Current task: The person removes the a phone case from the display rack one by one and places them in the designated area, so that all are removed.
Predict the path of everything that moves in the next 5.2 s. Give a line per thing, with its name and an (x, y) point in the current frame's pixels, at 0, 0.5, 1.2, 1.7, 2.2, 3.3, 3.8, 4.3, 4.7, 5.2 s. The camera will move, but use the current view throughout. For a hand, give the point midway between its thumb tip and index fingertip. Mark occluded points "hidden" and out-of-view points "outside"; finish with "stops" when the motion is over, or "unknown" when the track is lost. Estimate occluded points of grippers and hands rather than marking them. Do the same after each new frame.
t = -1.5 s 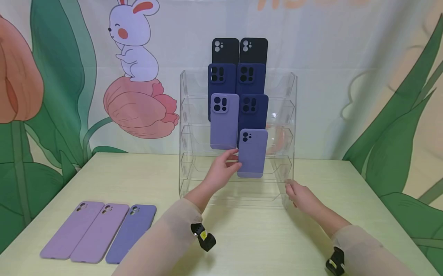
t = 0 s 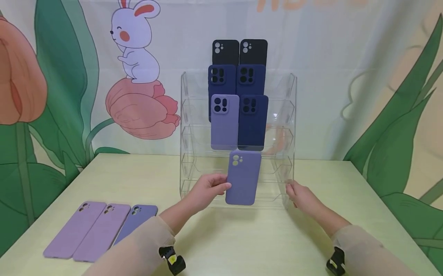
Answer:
purple phone case with small camera cutout: (243, 178) (231, 192) (207, 214) (188, 224) (175, 234) (171, 236) (161, 234) stops
left hand: (232, 178) (221, 192) (199, 210) (182, 219) (171, 227) (181, 246) (170, 244) (183, 217) (192, 196) (200, 163)

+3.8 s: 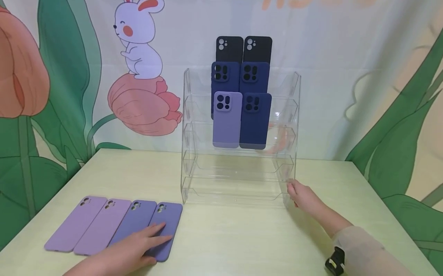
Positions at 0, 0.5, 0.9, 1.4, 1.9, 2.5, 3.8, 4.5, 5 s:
purple phone case with large camera cutout: (227, 120) (227, 120) (227, 120) (227, 120) (227, 120) (227, 120) (223, 111) (215, 137) (218, 164)
left hand: (170, 241) (184, 214) (193, 193) (202, 160) (207, 144) (212, 125) (213, 118) (206, 141) (208, 164)

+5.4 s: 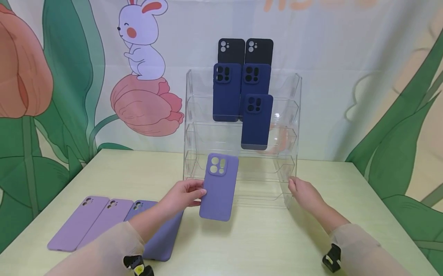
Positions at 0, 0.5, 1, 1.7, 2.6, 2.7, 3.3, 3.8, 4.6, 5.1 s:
purple phone case with large camera cutout: (219, 187) (210, 215) (202, 234) (197, 236) (198, 238) (197, 238) (192, 236) stops
left hand: (208, 184) (200, 207) (193, 227) (195, 220) (211, 246) (211, 248) (205, 247) (193, 180) (192, 175) (192, 171)
right hand: (284, 178) (285, 180) (284, 179) (284, 176) (285, 176) (285, 175) (285, 176) (285, 176) (283, 176) (291, 155)

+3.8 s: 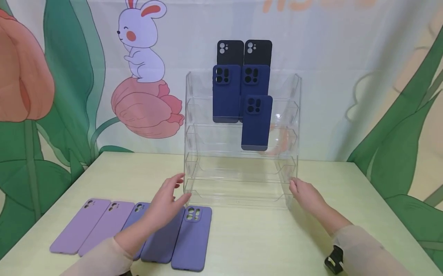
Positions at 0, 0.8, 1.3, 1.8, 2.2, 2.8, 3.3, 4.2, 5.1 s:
navy blue phone case: (257, 123) (257, 123) (257, 123) (257, 123) (257, 123) (255, 124) (260, 115) (262, 144) (262, 161)
left hand: (193, 182) (193, 176) stops
right hand: (286, 177) (284, 176) (292, 155) (274, 137) (268, 128) (262, 131) (265, 126) (269, 150) (269, 164)

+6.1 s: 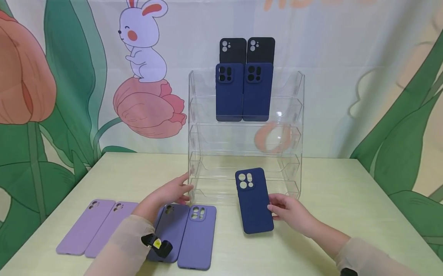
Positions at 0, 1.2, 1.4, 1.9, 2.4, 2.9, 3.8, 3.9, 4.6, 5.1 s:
navy blue phone case: (255, 201) (247, 238) (245, 236) (234, 237) (229, 238) stops
navy blue phone case: (258, 92) (258, 92) (258, 92) (258, 92) (258, 92) (258, 92) (258, 92) (260, 92) (266, 82) (265, 101)
right hand: (263, 197) (256, 229) (253, 224) (243, 223) (240, 221) (258, 162) (269, 100) (267, 100) (270, 91) (268, 107)

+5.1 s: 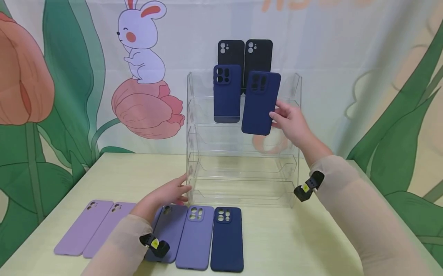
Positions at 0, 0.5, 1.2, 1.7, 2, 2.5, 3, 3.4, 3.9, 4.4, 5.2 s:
navy blue phone case: (261, 103) (260, 122) (263, 150) (265, 187) (266, 203) (267, 231) (268, 241) (261, 240) stops
right hand: (266, 108) (267, 126) (270, 152) (273, 184) (274, 198) (274, 221) (272, 234) (267, 226) (264, 208) (252, 151) (242, 111)

